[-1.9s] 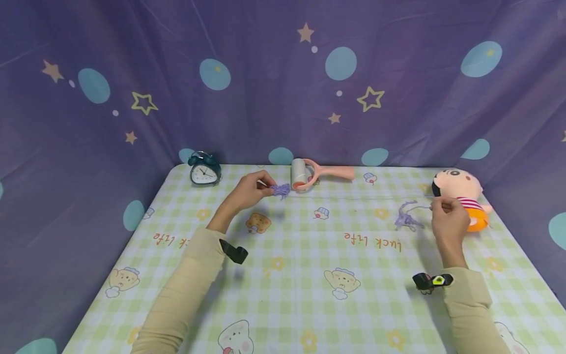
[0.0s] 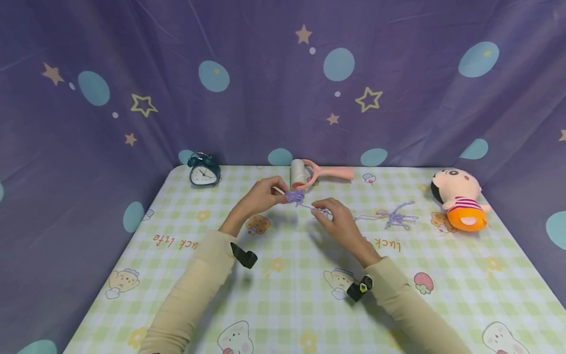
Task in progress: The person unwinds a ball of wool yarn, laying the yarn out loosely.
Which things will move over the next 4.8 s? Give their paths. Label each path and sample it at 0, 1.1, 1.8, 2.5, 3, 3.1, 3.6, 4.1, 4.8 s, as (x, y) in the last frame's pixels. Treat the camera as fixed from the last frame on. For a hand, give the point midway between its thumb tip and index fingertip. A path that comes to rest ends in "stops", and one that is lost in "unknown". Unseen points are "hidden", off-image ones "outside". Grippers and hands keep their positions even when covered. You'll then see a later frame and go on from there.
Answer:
purple wool yarn ball: (295, 198) (292, 201) (288, 199) (286, 200) (285, 200) (284, 200) (283, 198) (285, 198) (290, 199)
right hand: (306, 208) (318, 200) (350, 187) (382, 182) (411, 182) (415, 182) (426, 187) (411, 206) (393, 202)

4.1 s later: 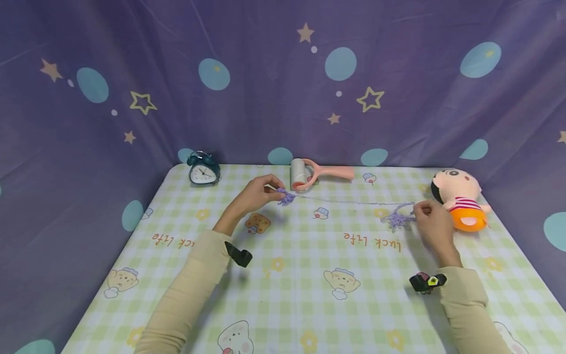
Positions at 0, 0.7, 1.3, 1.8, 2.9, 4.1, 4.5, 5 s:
right hand: (412, 207) (394, 202) (340, 197) (310, 204) (336, 183) (417, 175) (432, 176) (448, 176)

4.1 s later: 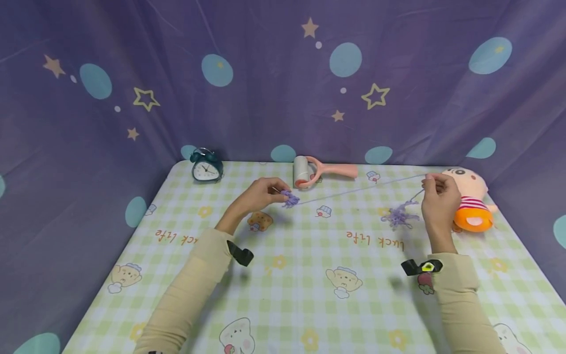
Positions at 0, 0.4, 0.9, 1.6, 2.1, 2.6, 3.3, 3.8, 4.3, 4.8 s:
purple wool yarn ball: (291, 200) (288, 199) (284, 201) (279, 186) (269, 179) (268, 176) (280, 173) (287, 177) (292, 180) (295, 183)
left hand: (283, 196) (280, 195) (280, 196) (270, 178) (259, 169) (257, 166) (273, 171) (280, 176) (285, 180) (288, 181)
right hand: (422, 174) (437, 175) (454, 175) (459, 181) (465, 183) (455, 191) (412, 211) (388, 190) (326, 194) (308, 202)

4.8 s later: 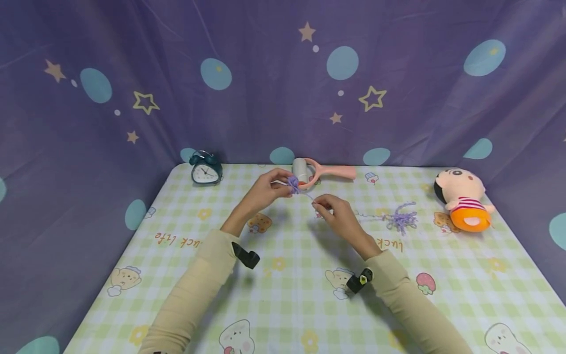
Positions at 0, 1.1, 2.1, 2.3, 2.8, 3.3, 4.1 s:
purple wool yarn ball: (294, 185) (289, 187) (285, 187) (281, 185) (276, 182) (273, 183) (275, 178)
left hand: (287, 182) (282, 186) (277, 185) (274, 184) (266, 180) stops
right hand: (307, 203) (370, 174) (432, 171) (441, 173) (455, 177) (470, 177) (428, 202)

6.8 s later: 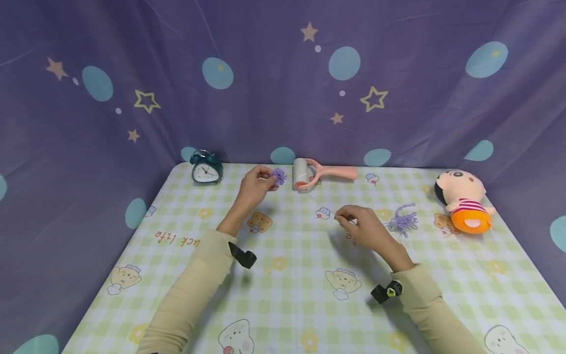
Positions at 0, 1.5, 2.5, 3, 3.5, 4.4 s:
purple wool yarn ball: (278, 177) (272, 175) (270, 172) (265, 173) (266, 172) (282, 177)
left hand: (268, 175) (261, 174) (262, 173) (256, 168) (259, 169) (276, 173)
right hand: (328, 218) (413, 187) (433, 193) (443, 195) (437, 204) (400, 200)

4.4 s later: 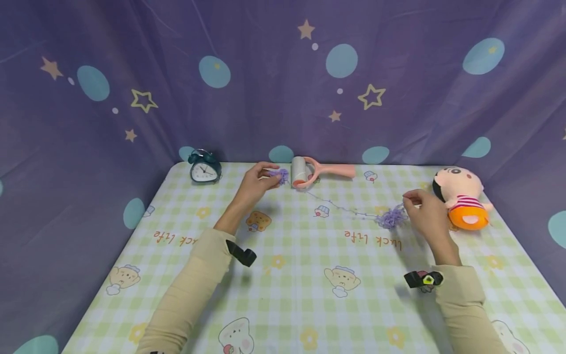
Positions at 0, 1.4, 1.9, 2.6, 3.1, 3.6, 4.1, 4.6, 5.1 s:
purple wool yarn ball: (280, 176) (282, 184) (280, 182) (281, 185) (280, 180) (269, 177) (263, 174) (260, 173) (253, 171)
left hand: (274, 171) (274, 178) (271, 175) (273, 179) (272, 176) (263, 173) (257, 170) (254, 171) (244, 168)
right hand: (398, 198) (319, 199) (340, 195) (376, 180) (391, 181) (402, 179) (425, 181) (449, 185) (455, 190)

